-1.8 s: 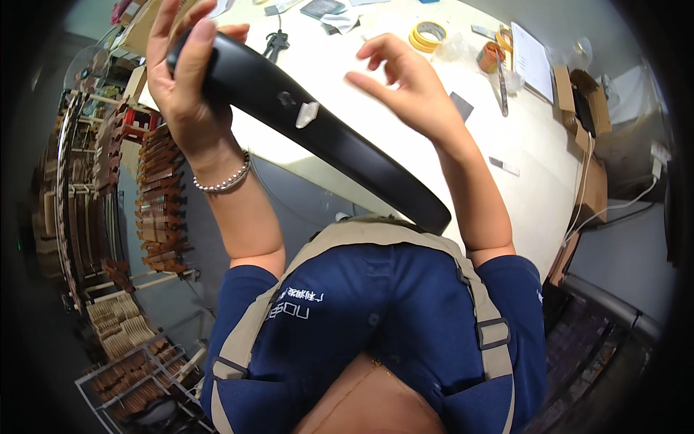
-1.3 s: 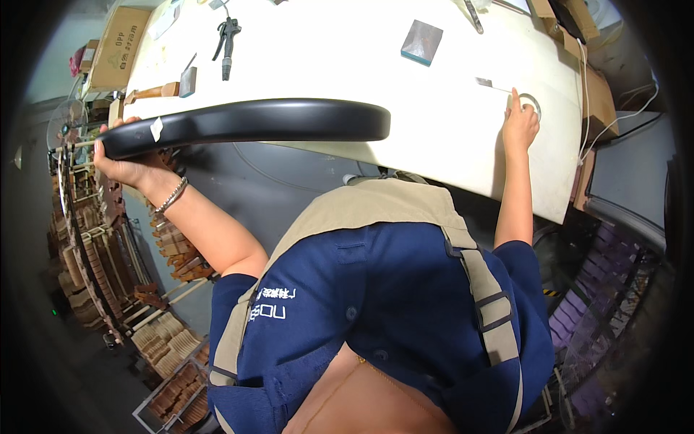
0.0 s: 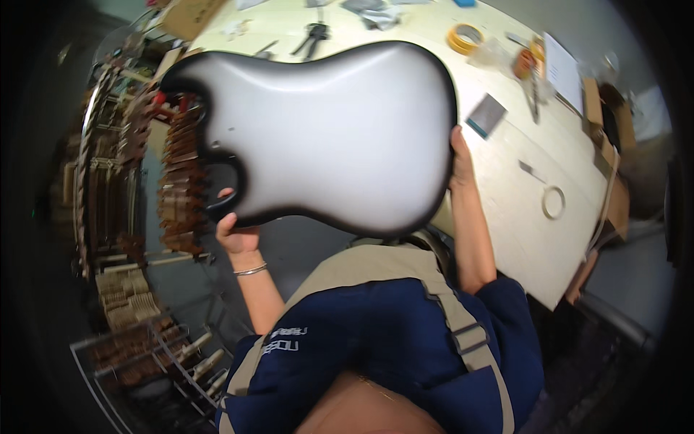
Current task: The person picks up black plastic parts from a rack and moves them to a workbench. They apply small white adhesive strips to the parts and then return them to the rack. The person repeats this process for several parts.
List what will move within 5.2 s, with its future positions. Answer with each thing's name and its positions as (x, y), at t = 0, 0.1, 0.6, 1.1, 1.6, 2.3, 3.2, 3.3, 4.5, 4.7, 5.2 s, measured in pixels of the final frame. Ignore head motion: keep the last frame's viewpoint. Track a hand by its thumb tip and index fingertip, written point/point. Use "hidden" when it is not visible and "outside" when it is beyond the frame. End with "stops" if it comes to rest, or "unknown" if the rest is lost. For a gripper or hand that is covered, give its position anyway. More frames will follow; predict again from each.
black and silver guitar body: (325, 139) (340, 137) (367, 159) (347, 147) (418, 182) (432, 218) outside outside outside outside outside
left hand: (231, 218)/(227, 190) (227, 214)/(227, 185) (227, 192)/(234, 173) (258, 216)/(249, 177) (338, 91)/(312, 50) (464, 92)/(499, 64) outside outside outside outside outside
right hand: (458, 125)/(432, 119) (473, 122)/(432, 116) (489, 130)/(444, 128) (478, 150)/(441, 149) (433, 209)/(461, 152) (399, 279)/(438, 277) outside outside outside outside outside

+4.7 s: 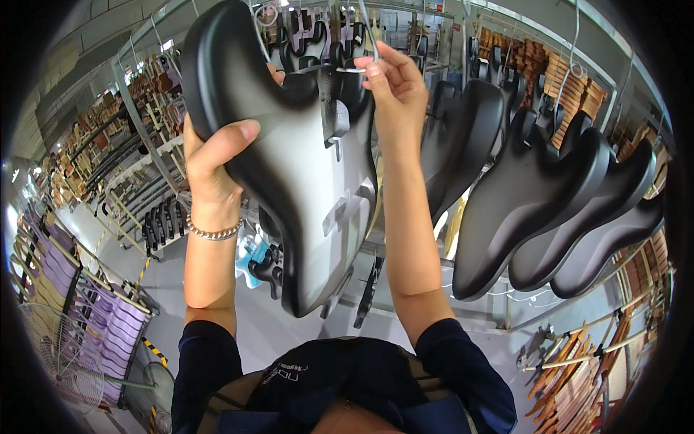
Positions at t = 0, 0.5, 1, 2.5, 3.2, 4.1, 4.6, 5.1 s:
black and silver guitar body: (309, 168) (324, 138) (352, 128) hidden hidden hidden hidden hidden
black and silver guitar body: (461, 150) (461, 150) (446, 161) outside hidden hidden hidden hidden
metal wire hook: (370, 38) (351, 42) (372, 31) hidden hidden hidden hidden hidden
left hand: (247, 127)/(251, 59) (291, 95)/(297, 42) (331, 85)/(308, 49) unknown
right hand: (369, 63)/(376, 45) (363, 82)/(358, 68) (482, 124)/(477, 116) (326, 391)/(309, 417) unknown

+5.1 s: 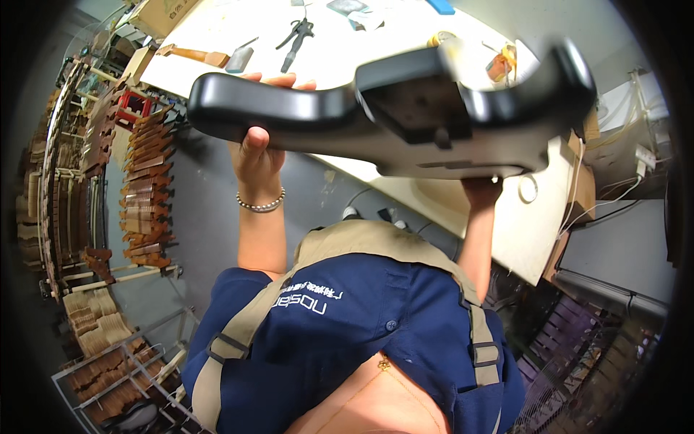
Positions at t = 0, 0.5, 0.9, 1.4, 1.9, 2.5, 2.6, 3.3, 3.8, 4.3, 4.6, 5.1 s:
black and silver guitar body: (412, 130) (445, 144) (511, 163) (441, 131) (497, 159) (536, 167) (540, 171) (491, 139) (442, 68) (431, 59) (408, 62) (397, 67)
slim metal putty knife: hidden (512, 103) (512, 103) (512, 103) (512, 103) (512, 103) (512, 103) (512, 103) (504, 88) (533, 80) (521, 69) (525, 72)
left hand: (258, 141)/(259, 67) (367, 120)/(349, 32) (448, 116)/(422, 34) (239, 71)/(252, 37) (407, 106)/(361, 25) (511, 129)/(500, 64) (515, 136)/(509, 71) (353, 215)/outside (404, 83)/outside (424, 105)/outside (384, 73)/outside (356, 89)/outside
right hand: (505, 171)/(483, 150) (509, 188)/(502, 174) (629, 240)/(615, 178) (599, 188)/(554, 132) (605, 224)/(588, 181) (553, 220)/(571, 180) (569, 219)/(589, 191) (522, 94)/(503, 78) (493, 89)/(506, 88) (513, 76)/(511, 76) (503, 72)/(503, 70) (510, 69)/(509, 69)

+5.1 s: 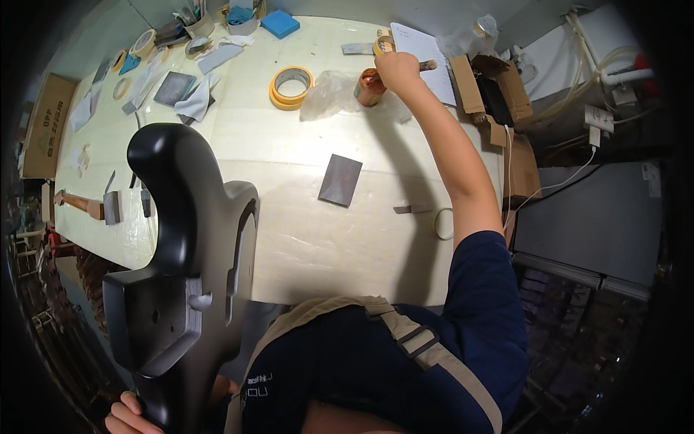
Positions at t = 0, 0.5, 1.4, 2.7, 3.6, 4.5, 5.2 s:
black and silver guitar body: (195, 277) (196, 279) (173, 394) (173, 387) (172, 374) stops
slim metal putty knife: (406, 69) (408, 74) (308, 198) (315, 200) (322, 202) (322, 194) (322, 195)
right hand: (385, 71)/(386, 70) (390, 72)/(390, 72) (302, 186)/(257, 171) (298, 185)/(249, 171) (301, 195)/(265, 183) (299, 191)/(262, 176) (296, 196)/(258, 186)

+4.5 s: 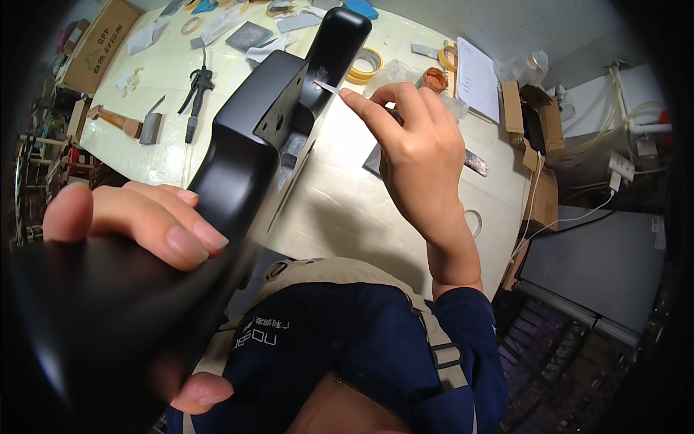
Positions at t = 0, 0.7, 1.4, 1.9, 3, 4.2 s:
black and silver guitar body: (239, 190) (239, 192) (241, 178) (244, 174) (279, 219) (154, 307)
thin white masking tape roll: (471, 224) (471, 224) (471, 224) (471, 224) (475, 227) (70, 271)
slim metal putty knife: (401, 127) (401, 128) (405, 116) (429, 101) (448, 133) (448, 133)
left hand: (231, 412)/(83, 167) (230, 412)/(86, 163) (233, 406)/(99, 98) (221, 387)/(97, 112) unknown
right hand: (381, 121)/(359, 97) (378, 124)/(354, 102) (387, 102)/(360, 77) (423, 114)/(410, 89) (456, 218)/(462, 216) (162, 160)/(151, 151)

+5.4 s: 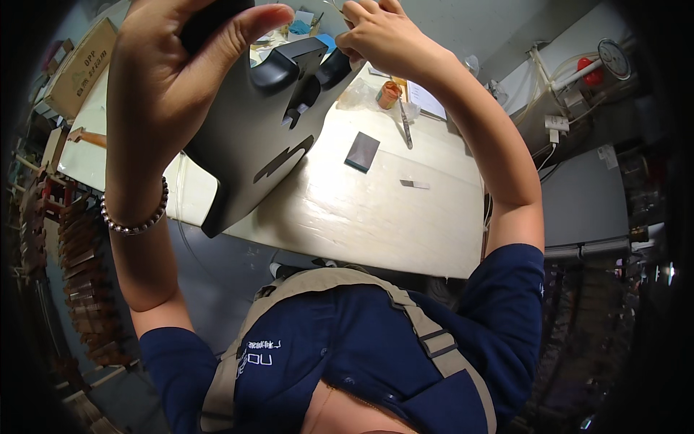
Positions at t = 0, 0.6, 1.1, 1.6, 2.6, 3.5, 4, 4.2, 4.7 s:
black and silver guitar body: (260, 130) (268, 97) (391, 44) (411, 38) (295, 100) (229, 175) (211, 197) (221, 200) (228, 233)
thin white masking tape roll: (345, 15) (448, 66) (424, 158) (433, 172) (446, 194) stops
small white tape strip: hidden (426, 80) (408, 160) (392, 72) (371, 53) hidden hidden hidden hidden
left hand: (288, 21)/outside (353, 12)/outside (457, 13)/outside (444, 6)/outside (241, 11)/outside (141, 214)/(100, 181) (84, 244)/(78, 225) (81, 267)/(75, 243) (89, 286)/(82, 260)
right hand: (351, 54)/(347, 47) (431, 81)/(436, 81) (410, 161)/(408, 165) (397, 73)/(390, 82) (427, 187)/(437, 177) (235, 130)/(250, 140) (339, 137)/(314, 147) (330, 149)/(304, 161) (280, 177)/(277, 200)

